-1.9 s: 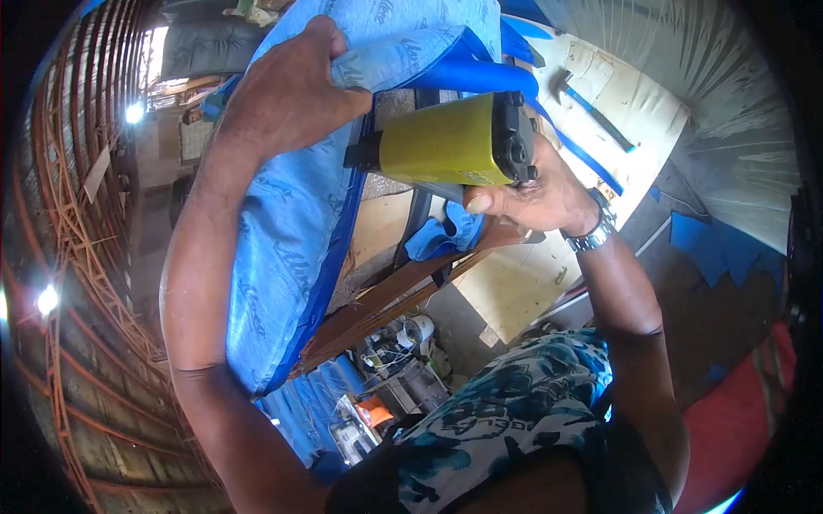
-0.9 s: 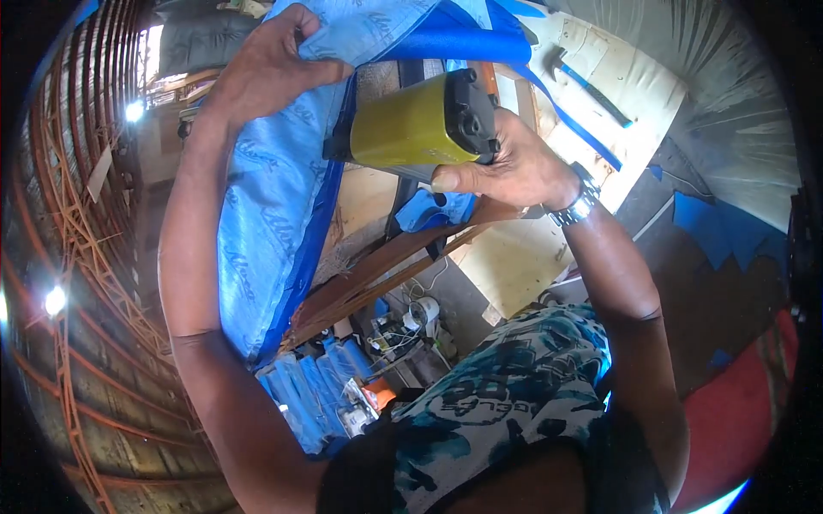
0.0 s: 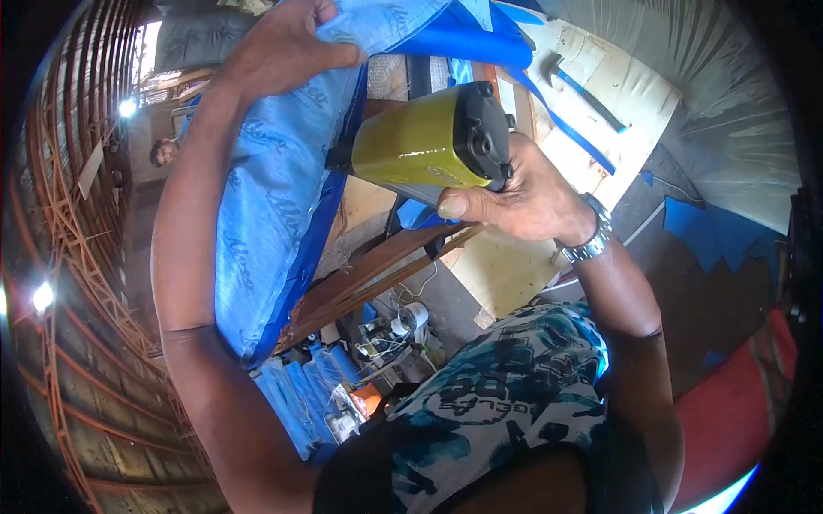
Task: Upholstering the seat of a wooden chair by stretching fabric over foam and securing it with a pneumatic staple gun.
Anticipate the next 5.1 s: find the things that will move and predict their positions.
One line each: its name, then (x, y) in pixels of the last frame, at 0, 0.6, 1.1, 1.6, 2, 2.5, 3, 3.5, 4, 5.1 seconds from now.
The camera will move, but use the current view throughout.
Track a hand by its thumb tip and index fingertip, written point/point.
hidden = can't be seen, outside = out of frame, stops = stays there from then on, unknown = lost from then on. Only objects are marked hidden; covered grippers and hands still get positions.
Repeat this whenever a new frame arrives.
yellow-green pneumatic staple gun: (422, 144) (573, 261) (597, 278) (609, 287) (581, 288) (497, 255) (473, 237) (479, 209) stops
long white tack strip: hidden hidden hidden (564, 284) (564, 284) (564, 284) (564, 284) (564, 284) (580, 297) (547, 359)
left hand: (359, 57)/(326, 32) (359, 36)/outside (495, 502)/(499, 502) outside (524, 368)/(525, 356) (562, 333)/(565, 331) (607, 344)/(607, 345) (593, 319)/(595, 319) (578, 312)/(576, 308) (561, 393)/(563, 394)
right hand: (432, 216)/(424, 169) (573, 283)/(578, 261) (591, 283)/(593, 263) (616, 297)/(623, 276) (593, 301)/(585, 282) (514, 267)/(499, 260) (472, 292)/(460, 286) (454, 303)/(446, 286) (427, 323)/(425, 298) (444, 303)/(436, 290)

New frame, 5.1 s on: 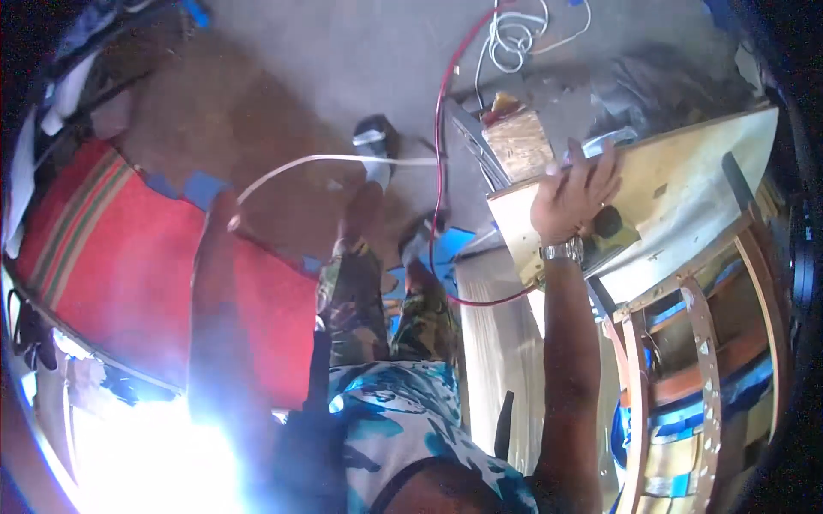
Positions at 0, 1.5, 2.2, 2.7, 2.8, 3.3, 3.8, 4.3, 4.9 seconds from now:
yellow-green pneumatic staple gun: (612, 229) (612, 229) (612, 229) (612, 229) (612, 229) (612, 229) (612, 229) (584, 175) (553, 227)
long white tack strip: (347, 158) (520, 357) (527, 459) (543, 455) (557, 453) (574, 445) (615, 427) (617, 461) (616, 495)
left hand: (304, 193)/(302, 194) (537, 102)/(549, 115) (594, 496)/(601, 480) (588, 451)/(588, 436) (589, 457)/(590, 442) (620, 444)/(619, 427) (617, 452)/(624, 441) unknown
right hand: (551, 165)/(574, 139) (532, 435)/(535, 432) (563, 487)/(572, 485) (589, 464)/(590, 460) (592, 463)/(593, 459) (604, 464)/(606, 463) (614, 448)/(621, 441) (556, 194)/(561, 185) (532, 253)/(534, 234)

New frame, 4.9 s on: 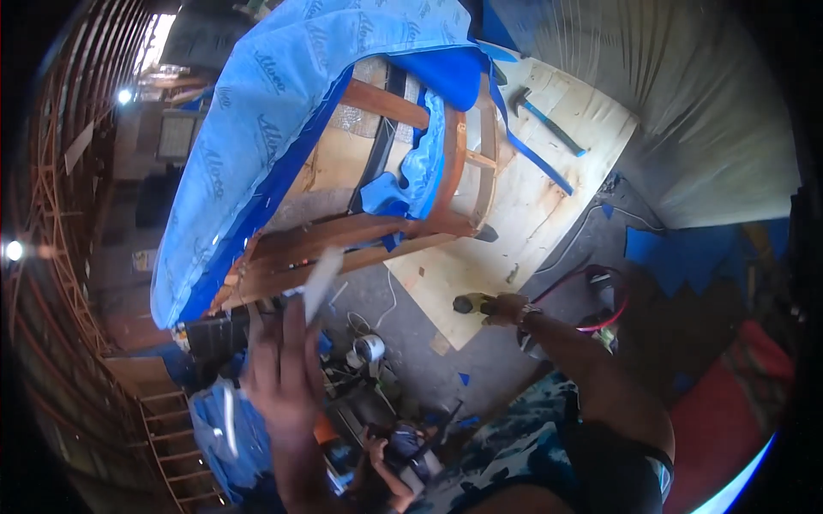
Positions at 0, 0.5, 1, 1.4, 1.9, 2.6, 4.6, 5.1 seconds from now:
yellow-green pneumatic staple gun: (477, 305) (572, 207) (520, 122) (504, 143) (483, 193) (647, 265) (343, 421) (275, 411)
long white tack strip: (276, 334) (251, 287) (253, 279) (349, 202) (401, 368) (286, 380) (187, 438) (171, 454)
left hand: (304, 331)/(290, 302) (315, 171)/(310, 129) (313, 169)/(314, 121) (363, 231)/(342, 219) (368, 378)/(362, 372) (251, 368)/(251, 358) (183, 380)/(179, 364) (165, 384)/(156, 364)
right hand: (487, 322)/(494, 309) (570, 245)/(575, 221) (514, 162)/(505, 123) (516, 183)/(505, 158) (496, 255)/(487, 227) (612, 317)/(622, 329) (324, 397)/(331, 405) (256, 387)/(252, 399)

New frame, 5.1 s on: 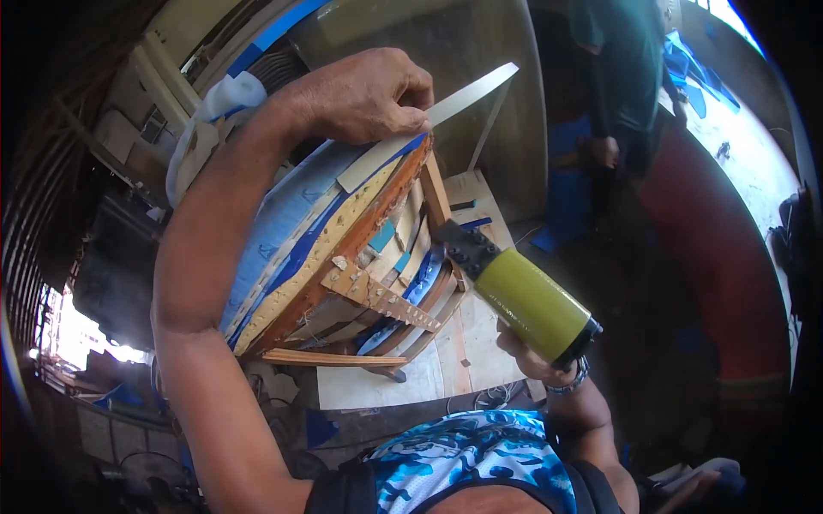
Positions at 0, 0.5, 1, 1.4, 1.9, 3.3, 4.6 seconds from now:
yellow-green pneumatic staple gun: (527, 298) (453, 255) (441, 245) (443, 244) (443, 241) (508, 254) (459, 214)
long white tack strip: (502, 75) (507, 89) (497, 96) (490, 102) (491, 101) (531, 94) (503, 93)
left hand: (428, 124)/(411, 116) (418, 135)/(403, 130) (416, 136)/(404, 132) (416, 138)/(407, 135) (416, 138)/(405, 136) (449, 136)/(433, 124) (432, 128)/(412, 129)
right hand: (479, 343)/(498, 291) (440, 292)/(440, 223) (439, 266)/(433, 202) (438, 277)/(430, 205) (436, 276)/(427, 203) (497, 274)/(489, 223) (454, 245)/(444, 192)

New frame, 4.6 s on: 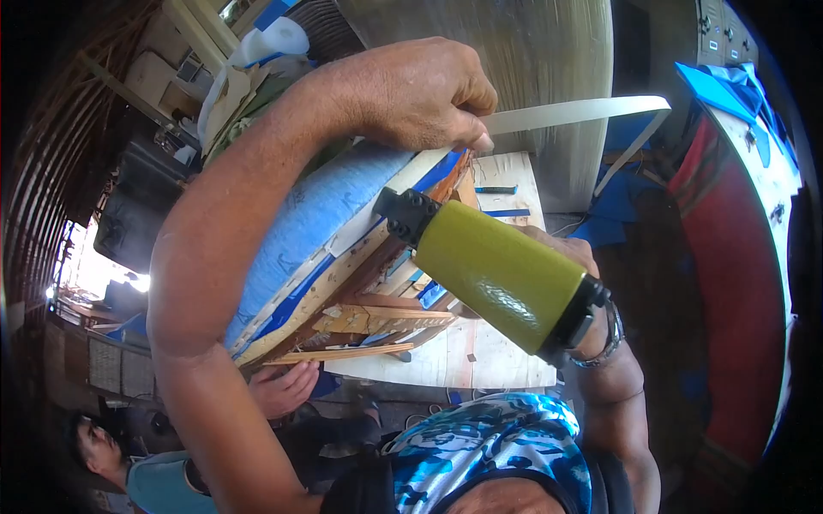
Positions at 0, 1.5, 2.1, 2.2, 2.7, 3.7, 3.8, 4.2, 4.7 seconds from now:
yellow-green pneumatic staple gun: (495, 274) (549, 292) (597, 289) (589, 285) (511, 250) (526, 253) (526, 251) (512, 248) (502, 259)
long white tack strip: (592, 109) (575, 78) (594, 103) (592, 102) (568, 85) (550, 88) (547, 89) (556, 78) (547, 86)
left hand: (481, 139)/(453, 131) (504, 131)/(478, 114) (518, 117)/(487, 116) (509, 113)/(478, 114) (511, 104)/(477, 108) stops
right hand: (478, 312)/(482, 237) (531, 335)/(538, 303) (574, 336)/(581, 292) (569, 335)/(573, 283) (512, 282)/(504, 208) (501, 291)/(498, 219) (499, 291)/(495, 219) (498, 296)/(495, 223) (481, 303)/(482, 227)

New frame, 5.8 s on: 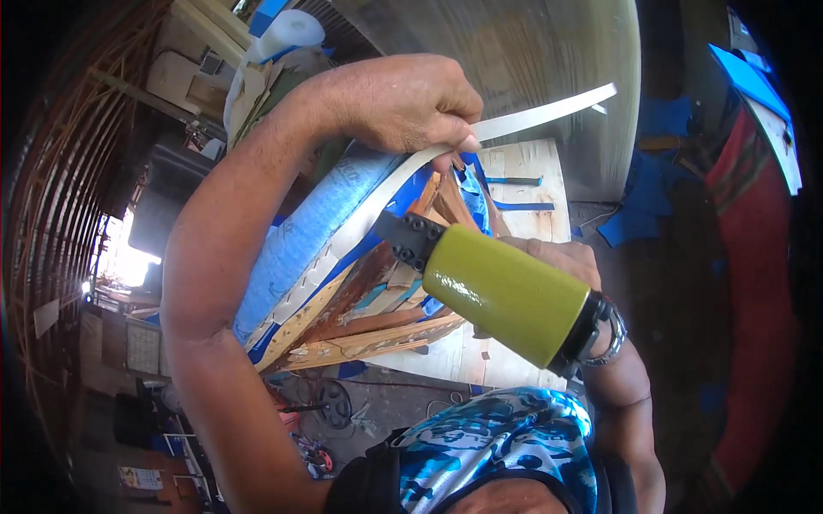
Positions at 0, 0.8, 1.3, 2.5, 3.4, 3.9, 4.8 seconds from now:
yellow-green pneumatic staple gun: (499, 293) (512, 256) (498, 278) (580, 318) (576, 250) (511, 222) (499, 235)
long white tack strip: (514, 122) (509, 126) (511, 113) (502, 109) (483, 101) stops
left hand: (476, 141)/(446, 147) (475, 145)/(446, 149) (478, 141)/(443, 146) (484, 128)/(469, 140) (456, 129)/(427, 127) (453, 131)/(423, 133) (453, 138)/(426, 134)
right hand: (490, 328)/(490, 252) (482, 316)/(480, 260) (484, 327)/(483, 261) (564, 347)/(572, 334) (588, 298)/(577, 251) (529, 277)/(492, 208) (521, 288)/(487, 224)

